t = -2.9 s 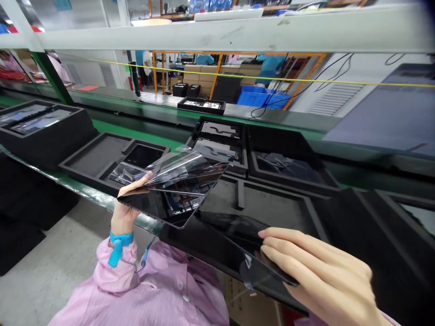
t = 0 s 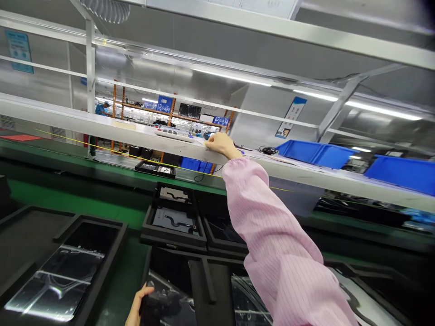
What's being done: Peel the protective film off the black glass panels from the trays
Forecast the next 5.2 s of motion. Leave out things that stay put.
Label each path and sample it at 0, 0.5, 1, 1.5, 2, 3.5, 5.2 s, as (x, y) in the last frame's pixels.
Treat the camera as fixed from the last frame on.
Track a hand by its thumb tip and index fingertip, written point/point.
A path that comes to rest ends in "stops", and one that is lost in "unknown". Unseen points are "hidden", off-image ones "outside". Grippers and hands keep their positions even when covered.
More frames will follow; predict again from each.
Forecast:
yellow sticker sheet: (206, 143) (171, 276) (188, 316) (175, 306) (165, 270) (259, 321) (260, 320)
right hand: (206, 141)/(206, 144) (194, 220)/(190, 225) (199, 254)/(195, 245) (188, 305)/(184, 307) (199, 325)/outside (241, 308)/(232, 295) unknown

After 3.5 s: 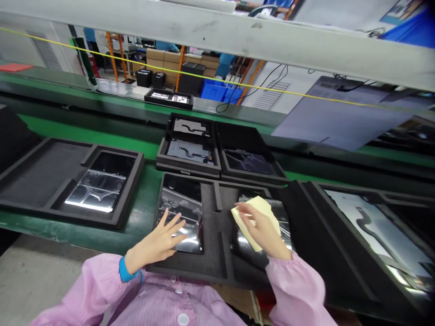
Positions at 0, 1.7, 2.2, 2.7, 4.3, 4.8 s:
black glass panel: (181, 214) hidden hidden hidden hidden (202, 128)
deep black foam tray: hidden hidden hidden (219, 136) (200, 135) (200, 135)

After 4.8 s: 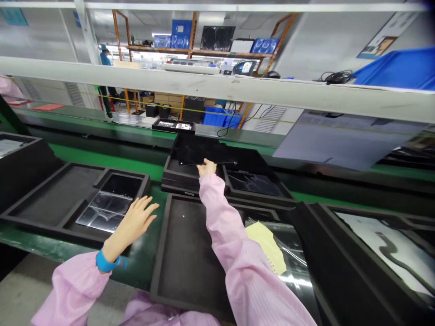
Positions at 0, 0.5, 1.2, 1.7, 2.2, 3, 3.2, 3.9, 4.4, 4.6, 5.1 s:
black glass panel: (204, 152) (194, 163) (197, 167) stops
printed paper form: hidden hidden (287, 68) (253, 72) (261, 88) (219, 205) (208, 225) (224, 258) (220, 259) stops
blue-capped pen: hidden hidden hidden hidden (318, 85) (293, 215) (283, 234) (248, 222) (227, 217) (229, 231) (218, 243)
left hand: (156, 214)/(160, 206) (170, 190)/(171, 180) (173, 173)/(171, 169) (185, 151)/(187, 153) (232, 106)/(240, 73) (197, 239)/(194, 195) (162, 231)/(176, 216) (187, 255)/(181, 235) (187, 260)/(189, 250) (187, 260)/(190, 247) (167, 252)/(164, 240)
right hand: (201, 147)/(199, 146) (197, 162)/(196, 162) (292, 77)/(288, 71) (281, 67)/(278, 73) (412, 45)/(384, 56) (267, 190)/(265, 169) (245, 201)/(238, 183) (240, 197)/(233, 195) (207, 218)/(201, 229) (202, 225)/(202, 234) (191, 232)/(190, 235)

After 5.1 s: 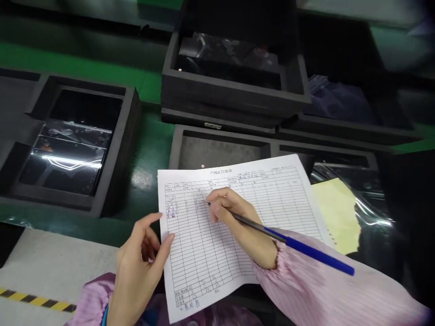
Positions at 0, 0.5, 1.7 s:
printed paper form: (235, 234) (230, 224) (230, 221)
blue-capped pen: (282, 238) (292, 221) (291, 219)
left hand: (168, 232)/(161, 214) (177, 210)/(162, 182) (183, 216)/(168, 180)
right hand: (213, 203)/(210, 207) (206, 196)/(225, 211) (214, 195)/(231, 211)

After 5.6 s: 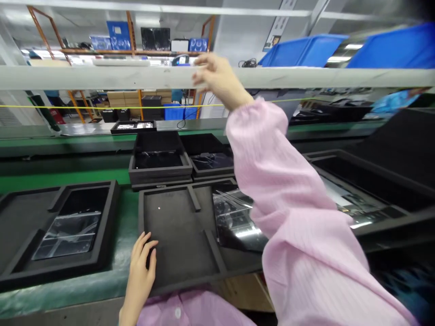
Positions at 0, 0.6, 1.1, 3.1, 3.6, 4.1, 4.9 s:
black glass panel: (238, 217) (238, 215) hidden (207, 282) (192, 273) (181, 257) (204, 266)
clear protective film: hidden hidden hidden (198, 254) (186, 242) (172, 224) (177, 203)
left hand: (152, 251)/(157, 245) (154, 251)/(159, 246) (178, 248)/(157, 215) (185, 280)/(161, 227) (166, 239)/(165, 217) (168, 250)/(164, 238) (163, 228)/(153, 206)
right hand: (203, 73)/(190, 82) (226, 232)/(222, 235) unknown

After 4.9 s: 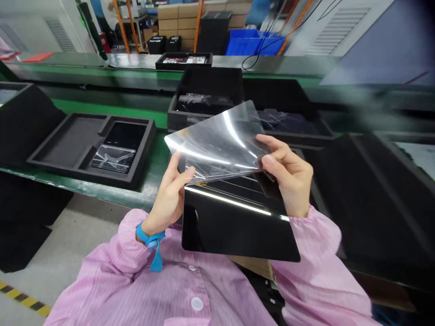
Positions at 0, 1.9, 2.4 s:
black glass panel: (235, 213) hidden (58, 136)

